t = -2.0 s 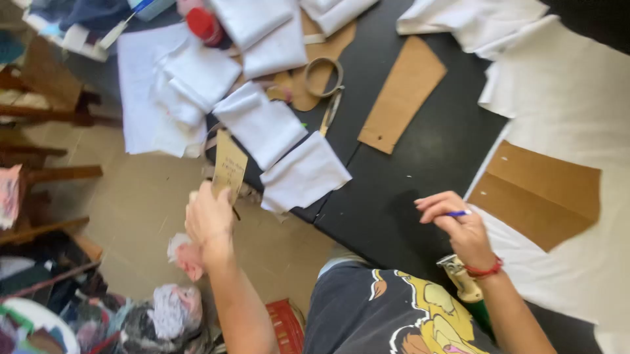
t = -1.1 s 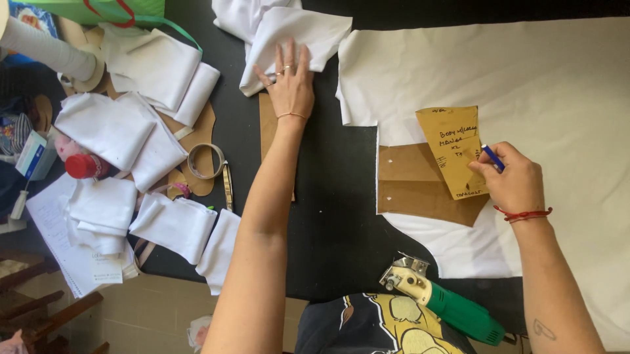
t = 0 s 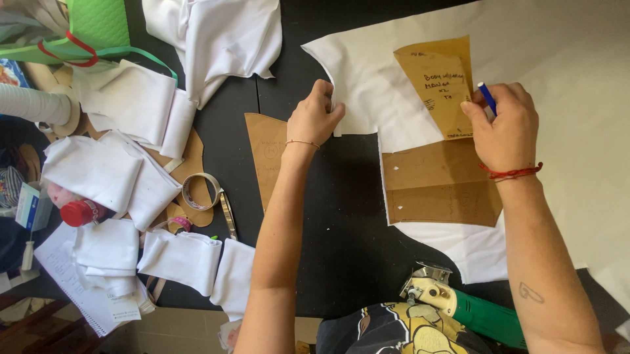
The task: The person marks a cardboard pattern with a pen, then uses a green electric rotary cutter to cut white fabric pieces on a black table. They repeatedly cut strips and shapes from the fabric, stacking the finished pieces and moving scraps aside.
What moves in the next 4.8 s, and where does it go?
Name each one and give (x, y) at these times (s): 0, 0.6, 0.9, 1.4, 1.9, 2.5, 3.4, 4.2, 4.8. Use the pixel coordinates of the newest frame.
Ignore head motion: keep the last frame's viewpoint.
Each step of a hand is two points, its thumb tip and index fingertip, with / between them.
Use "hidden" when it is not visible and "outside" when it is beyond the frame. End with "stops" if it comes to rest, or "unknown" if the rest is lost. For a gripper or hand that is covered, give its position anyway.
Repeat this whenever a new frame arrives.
yellow cardboard pattern: (440, 87) (415, 66) (432, 63) (391, 73) (386, 77) (391, 66) (386, 81) (383, 76) (383, 72)
blue pen: (487, 98) (453, 84) (456, 98) (463, 81) (441, 57) (310, 43) (335, 51) (444, 4) (448, 45)
large white fabric sheet: (541, 108) (561, 123) stops
left hand: (336, 109)/(329, 99) (360, 85)/(407, 115) (372, 84)/(365, 80) (340, 107)/(355, 85) (373, 119)/(386, 86) (376, 118)/(374, 95) (367, 114)/(375, 84) (373, 108)/(380, 83) (417, 106)/(419, 63)
right hand: (468, 104)/(479, 100) (419, 91)/(427, 91) (413, 95)/(428, 114) (438, 92)/(443, 76) (436, 42)/(410, 67) (296, 41)/(318, 29) (327, 55)/(324, 56) (416, 13)/(414, 14) (438, 36)/(430, 31)

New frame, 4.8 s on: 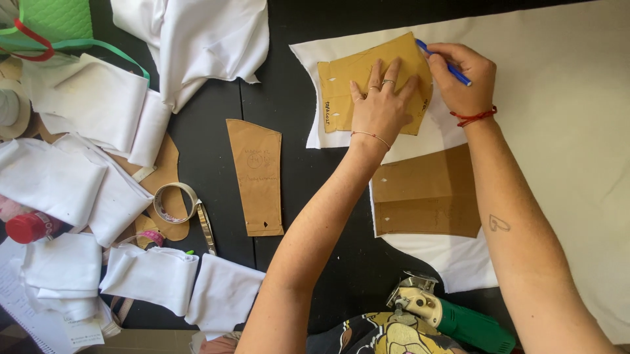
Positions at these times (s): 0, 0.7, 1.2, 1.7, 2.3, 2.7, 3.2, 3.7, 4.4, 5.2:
yellow cardboard pattern: (374, 84) (375, 84) (381, 84) (378, 83) (379, 85) (472, 148) (582, 271) stops
wide brown cardboard pattern: (431, 194) (431, 194) (431, 194) (431, 194) (431, 194) (451, 212) outside stops
blue pen: (443, 63) (446, 123) (440, 140) (382, 118) (553, 178) (556, 186) stops
green electric rotary cutter: (451, 317) (451, 317) (451, 317) (451, 317) (451, 317) (451, 317) (451, 317) (459, 326) (473, 349) (491, 289)
left hand: (408, 121)/(413, 79) (407, 129)/(420, 76) (371, 112)/(374, 99) (330, 125)/(344, 106) (360, 125)/(382, 127) (461, 208)/(479, 206) (534, 337)/(549, 339) (379, 267)/(390, 267) (459, 298)/(448, 298) (453, 295)/(446, 288)
right hand: (437, 55)/(428, 49) (440, 119)/(440, 105) (427, 133)/(427, 130) (367, 122)/(369, 121) (525, 196)/(558, 190) (501, 200)/(501, 199) (546, 322)/(556, 317) outside/(478, 334) outside/(480, 348) (472, 295)/(495, 289)

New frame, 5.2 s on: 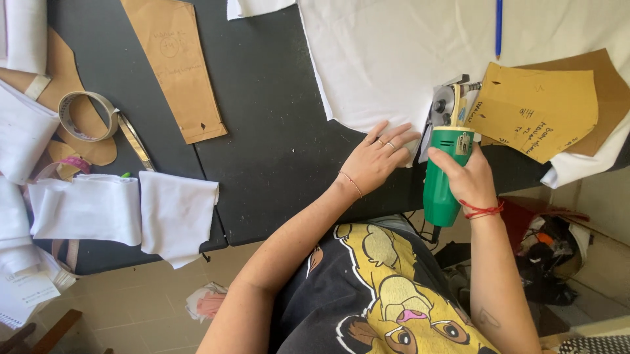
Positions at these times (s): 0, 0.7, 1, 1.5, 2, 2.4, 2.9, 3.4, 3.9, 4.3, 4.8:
green electric rotary cutter: (449, 152) (478, 90) (485, 62) (474, 10) outside outside outside outside outside (441, 103) (453, 187)
large white fabric sheet: (433, 54) (433, 54) (433, 54) outside outside outside outside outside outside stops
white fabric sleeve piece: hidden hidden hidden hidden hidden hidden hidden (379, 78) (369, 81) (338, 132) (339, 139)
left hand: (410, 161)/(403, 156) (393, 148)/(396, 157) (407, 139)/(400, 141) (409, 134)/(399, 137) (402, 136)/(400, 141) (402, 137)/(401, 140) (400, 138)/(402, 141) (403, 138)/(402, 142) (400, 140)/(400, 143) (335, 196)/(350, 191) (360, 199)/(366, 194)
right hand: (428, 150)/(451, 145) (460, 93)/(466, 91) (468, 70)/(478, 57) (455, 21)/(472, 21) outside outside outside outside (362, 21)/outside (438, 138)/(431, 110) (438, 222)/(448, 186)

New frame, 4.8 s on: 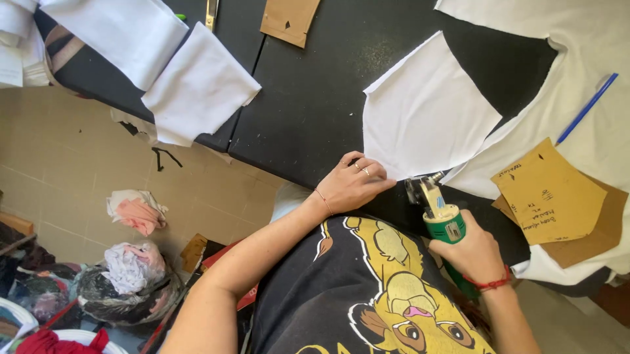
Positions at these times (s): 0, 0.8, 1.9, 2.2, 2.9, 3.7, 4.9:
green electric rotary cutter: (446, 228) (429, 180) (407, 139) (451, 151) (485, 121) (503, 21) outside
white fabric sleeve piece: (425, 110) (420, 104) (397, 105) (397, 105) (378, 83) (354, 88) (354, 88)
small white fabric scrap: hidden (378, 147) (201, 169) hidden hidden hidden hidden
left hand: (383, 184)/(390, 182) (377, 180)/(387, 180) (176, 171)/(170, 175) (96, 139)/(93, 124) (322, 48)/(324, 30) outside outside
right hand: (427, 245)/(450, 222) (409, 195)/(437, 172) (392, 161)/(396, 146) (429, 169)/(441, 153) (459, 117)/(482, 119) outside/(502, 23) outside

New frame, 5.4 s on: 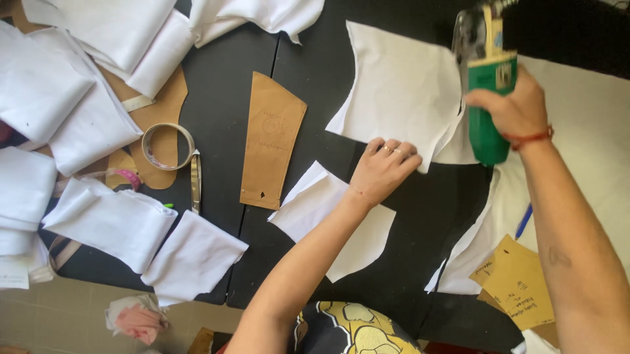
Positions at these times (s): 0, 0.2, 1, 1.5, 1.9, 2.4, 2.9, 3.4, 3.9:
green electric rotary cutter: (489, 84) (476, 182) (437, 213) (405, 178) (388, 154) (377, 212) (326, 217) (312, 197) (316, 166)
white fabric sleeve piece: (399, 90) (377, 121) (378, 128) (376, 118) (379, 115) (366, 137) (371, 123) (360, 116) (356, 116)
long white fabric scrap: hidden hidden hidden hidden (361, 171) (278, 142) (270, 136) stops
left hand: (399, 149)/(407, 162) (364, 180)/(371, 195) (376, 190)/(375, 199) (373, 190)/(372, 198) (376, 192)/(373, 197) (233, 144)/(227, 135) (312, 156)/(319, 142) (296, 138)/(304, 134) (284, 147)/(292, 145)
right hand: (469, 96)/(485, 77) (462, 202)/(472, 178) (425, 229)/(437, 205) (395, 197)/(408, 171) (374, 181)/(394, 148) (354, 226)/(380, 203) (293, 210)/(327, 210) (283, 183)/(319, 191) (287, 146)/(325, 164)

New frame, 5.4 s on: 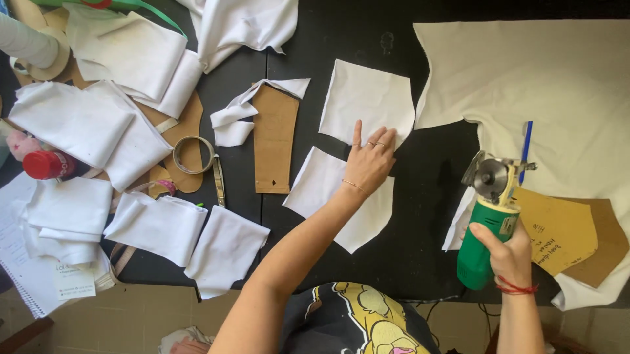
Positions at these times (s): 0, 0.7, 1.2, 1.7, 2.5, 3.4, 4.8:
green electric rotary cutter: (492, 218) (443, 201) (431, 175) (419, 152) (401, 113) (449, 164) (462, 181)
white fabric sleeve piece: (369, 103) (352, 109) (350, 111) (347, 110) (342, 114) (340, 119) (340, 113)
long white fabric scrap: (241, 108) (241, 108) (241, 108) (241, 108) (241, 108) (247, 106) outside
short white fabric strip: hidden hidden hidden hidden hidden (367, 87) outside
left hand: (391, 158)/(393, 133) (339, 155)/(355, 144) (372, 144)/(348, 96) (371, 146)/(347, 96) (371, 145)/(348, 96) (279, 90)/(262, 81) outside
right hand: (476, 225)/(485, 214) (430, 207)/(444, 197) (405, 175)/(424, 169) (391, 153)/(410, 146) (365, 117)/(390, 108) (422, 171)/(437, 159) (363, 119)/(374, 111)

